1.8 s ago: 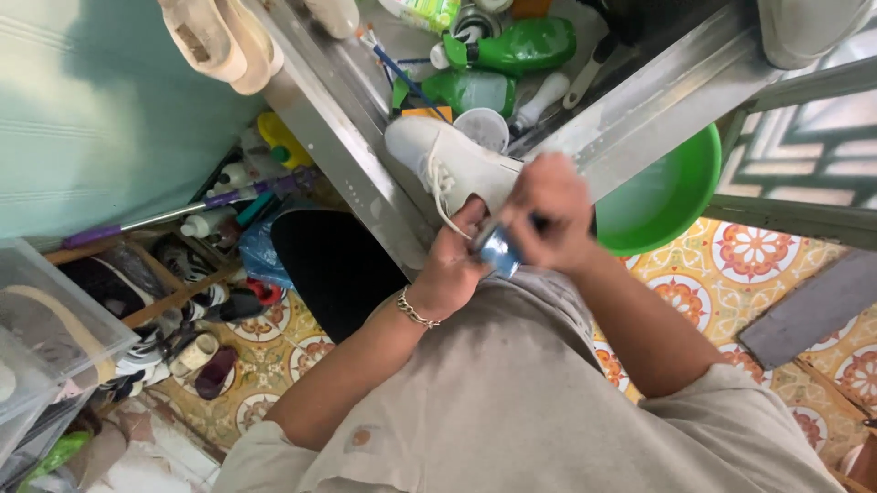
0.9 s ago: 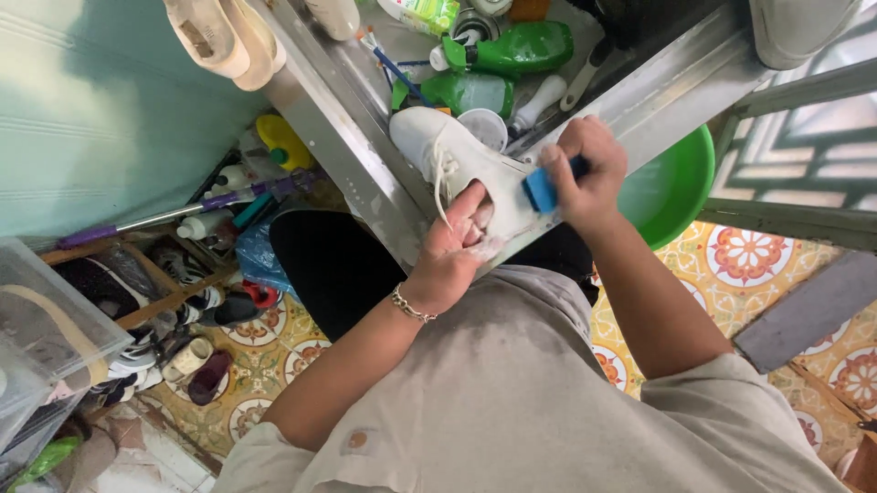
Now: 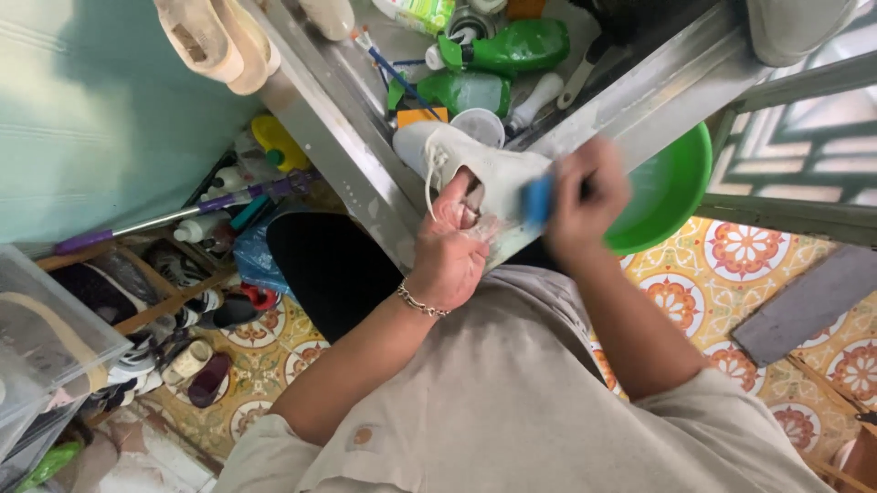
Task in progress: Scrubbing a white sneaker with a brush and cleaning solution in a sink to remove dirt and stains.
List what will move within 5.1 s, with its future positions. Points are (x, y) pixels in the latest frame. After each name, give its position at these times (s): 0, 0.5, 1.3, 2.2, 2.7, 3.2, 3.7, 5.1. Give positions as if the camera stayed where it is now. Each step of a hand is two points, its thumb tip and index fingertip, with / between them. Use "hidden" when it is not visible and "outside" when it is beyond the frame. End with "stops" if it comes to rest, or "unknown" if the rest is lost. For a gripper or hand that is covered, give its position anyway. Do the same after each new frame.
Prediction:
white high-top sneaker: (480, 175) (488, 161) (432, 108) (399, 145) (478, 160) (472, 159) (442, 149) (398, 170)
blue scrub brush: (539, 200) (555, 160) (571, 63) (546, 71) (526, 77) (523, 96) (470, 187) (488, 137)
left hand: (497, 222)/(476, 169) (482, 207)/(474, 184) (400, 143)/(413, 124) (360, 181)/(375, 159) (460, 180)/(467, 154) (457, 193)/(462, 165) (427, 178)/(441, 155) (336, 189)/(365, 172)
right hand: (562, 164)/(560, 185) (577, 133)/(567, 160) (604, 36)/(577, 46) (468, 145)/(470, 121) (541, 66)/(537, 64) (512, 59)/(539, 88) (465, 134)/(502, 90) (500, 98)/(506, 122)

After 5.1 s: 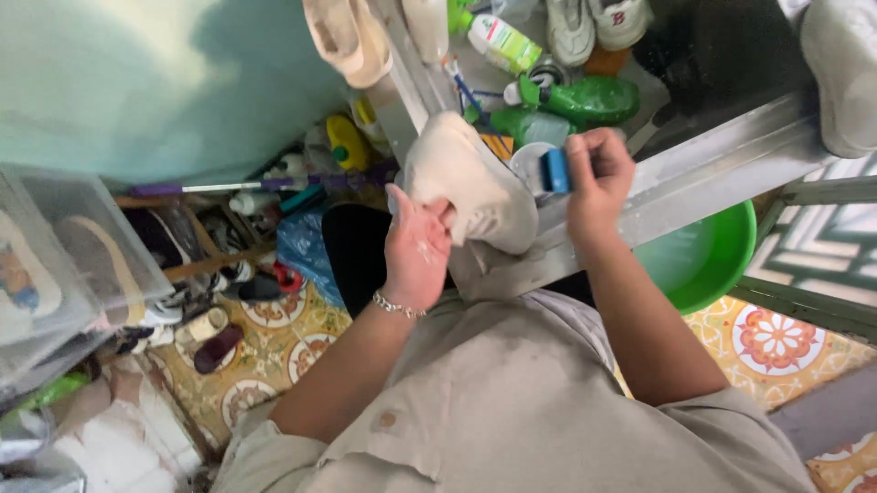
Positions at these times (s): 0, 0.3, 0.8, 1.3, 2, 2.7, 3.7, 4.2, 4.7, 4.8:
white high-top sneaker: (470, 181) (466, 192) (466, 180) (483, 180) (500, 217) (500, 222) (522, 179) (534, 228) (553, 218) (541, 236)
blue scrub brush: (555, 170) (516, 168) (475, 246) (488, 248) (551, 171) (514, 250) (579, 172) (610, 192) (527, 255) (591, 203)
left hand: (414, 186)/(440, 178) (447, 218)/(444, 195) (406, 199)/(450, 243) (474, 247)/(438, 186) (506, 176)/(471, 176) (525, 181)/(507, 191) (516, 227)/(473, 135) (521, 271)/(513, 219) (534, 261)/(515, 220) (536, 264)/(511, 223)
right hand: (574, 138)/(574, 160) (525, 146)/(528, 157) (459, 207)/(491, 208) (487, 194)/(508, 198) (541, 133)/(566, 149) (521, 208)/(538, 225) (538, 219)/(567, 158) (593, 209)/(614, 170) (541, 261)/(542, 219) (575, 228)/(581, 192)

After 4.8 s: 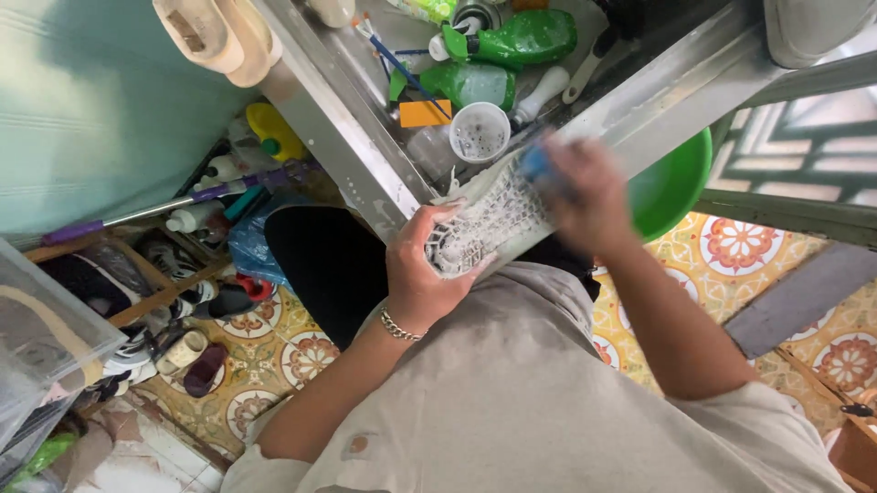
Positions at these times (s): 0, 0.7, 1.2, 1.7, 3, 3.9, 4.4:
white high-top sneaker: (491, 219) (480, 201) (470, 54) (533, 16) outside outside outside
blue scrub brush: (540, 164) (525, 148) hidden hidden (565, 71) stops
left hand: (491, 250)/(456, 212) (484, 237)/(447, 196) (472, 105)/(417, 68) outside (480, 5)/(490, 30) outside outside
right hand: (527, 198)/(527, 158) (527, 190)/(523, 156) (552, 17)/(522, 17) outside outside outside outside

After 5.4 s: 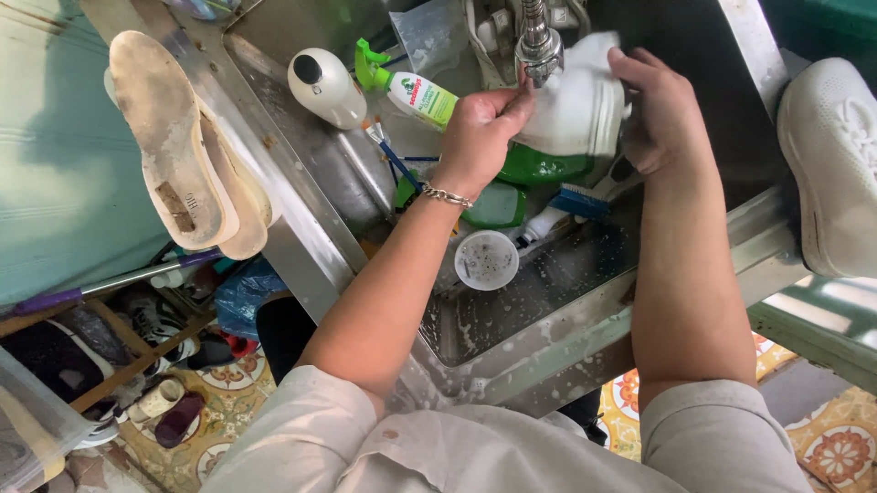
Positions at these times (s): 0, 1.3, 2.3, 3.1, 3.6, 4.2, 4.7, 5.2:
white high-top sneaker: (573, 99) (579, 83) (577, 78) (555, 102) (584, 87) (561, 102) (531, 107) (509, 131)
left hand: (531, 95)/(535, 112) (522, 120)/(535, 76) (561, 122)/(538, 120) (486, 86)/(472, 118) (497, 87)/(514, 108) (499, 113)/(475, 71) (451, 113)/(442, 59) (443, 81)/(425, 58)
right hand: (610, 54)/(627, 47) (623, 56)/(655, 3) (614, 87)/(652, 10) (648, 24)/(602, 41) (707, 11)/(628, 16) (686, 29)/(636, 44) (622, 39)/(611, 60) (540, 137)/(530, 136)

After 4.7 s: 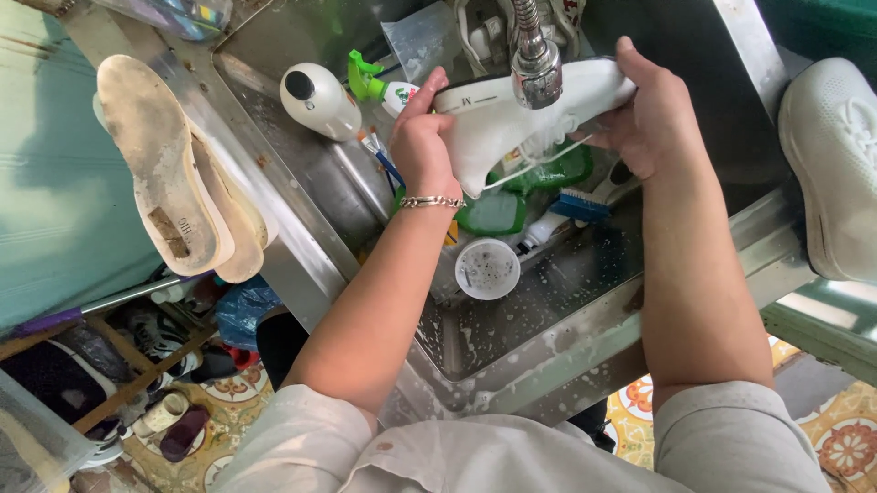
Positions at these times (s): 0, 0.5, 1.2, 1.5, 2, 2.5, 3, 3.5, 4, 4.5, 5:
white high-top sneaker: (528, 116) (506, 141) (449, 208) (442, 294) (447, 336) (449, 346) (487, 373) (514, 387) (510, 391) (497, 406) (510, 373)
blue scrub brush: (581, 205) (581, 205) (581, 212) (581, 213) (584, 227) (590, 248) (600, 284) (574, 316) (539, 347) (516, 382) (558, 349)
left hand: (447, 125)/(436, 71) (438, 92)/(419, 70) (472, 174)/(448, 148) (464, 278)/(448, 235) (459, 341)/(454, 297) (458, 354)/(439, 288) (515, 374)/(502, 330) (543, 367)/(519, 363) (530, 356)/(525, 334) (531, 373)/(539, 334) (537, 383)/(529, 336)
right hand: (618, 46)/(608, 66) (538, 147)/(528, 145) (498, 264)/(500, 207) (559, 221)/(570, 196) (481, 261)/(487, 201) (458, 267)/(456, 234) (623, 303)/(592, 253) (587, 294)/(593, 311) (546, 312)/(567, 333) (549, 333)/(559, 352) (574, 326)/(587, 344)

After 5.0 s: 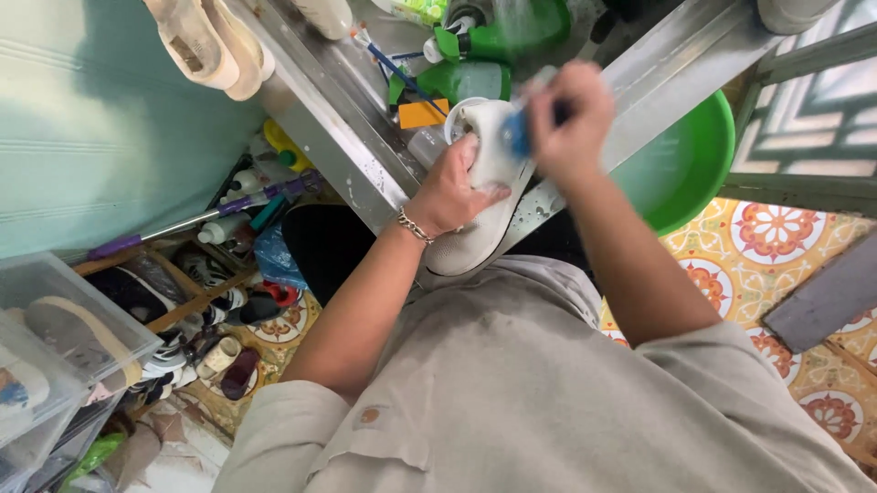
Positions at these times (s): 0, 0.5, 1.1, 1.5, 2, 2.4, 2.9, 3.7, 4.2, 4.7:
white high-top sneaker: (486, 185) (486, 185) (487, 189) (494, 215) (501, 180) (504, 115) (469, 173) (459, 164) (434, 165) (430, 188)
blue scrub brush: (518, 133) (535, 140) (515, 117) (474, 150) (576, 95) (586, 123) (536, 171) (496, 235) (469, 251) (448, 215)
left hand: (511, 189)/(500, 148) (428, 133)/(514, 124) (434, 161)/(480, 136) (474, 184)/(480, 201) (484, 187)/(511, 166) (505, 180)/(501, 157) (486, 219)/(474, 206) (509, 229)/(498, 197) (491, 249)/(468, 198) (468, 257)/(415, 195)
right hand: (523, 92)/(542, 120) (541, 107)/(546, 133) (534, 65)/(546, 94) (500, 84)/(515, 109) (604, 57)/(604, 95) (601, 81)/(595, 100) (547, 120)/(565, 148) (495, 176)/(521, 206) (485, 178)/(502, 201) (437, 172)/(462, 180)

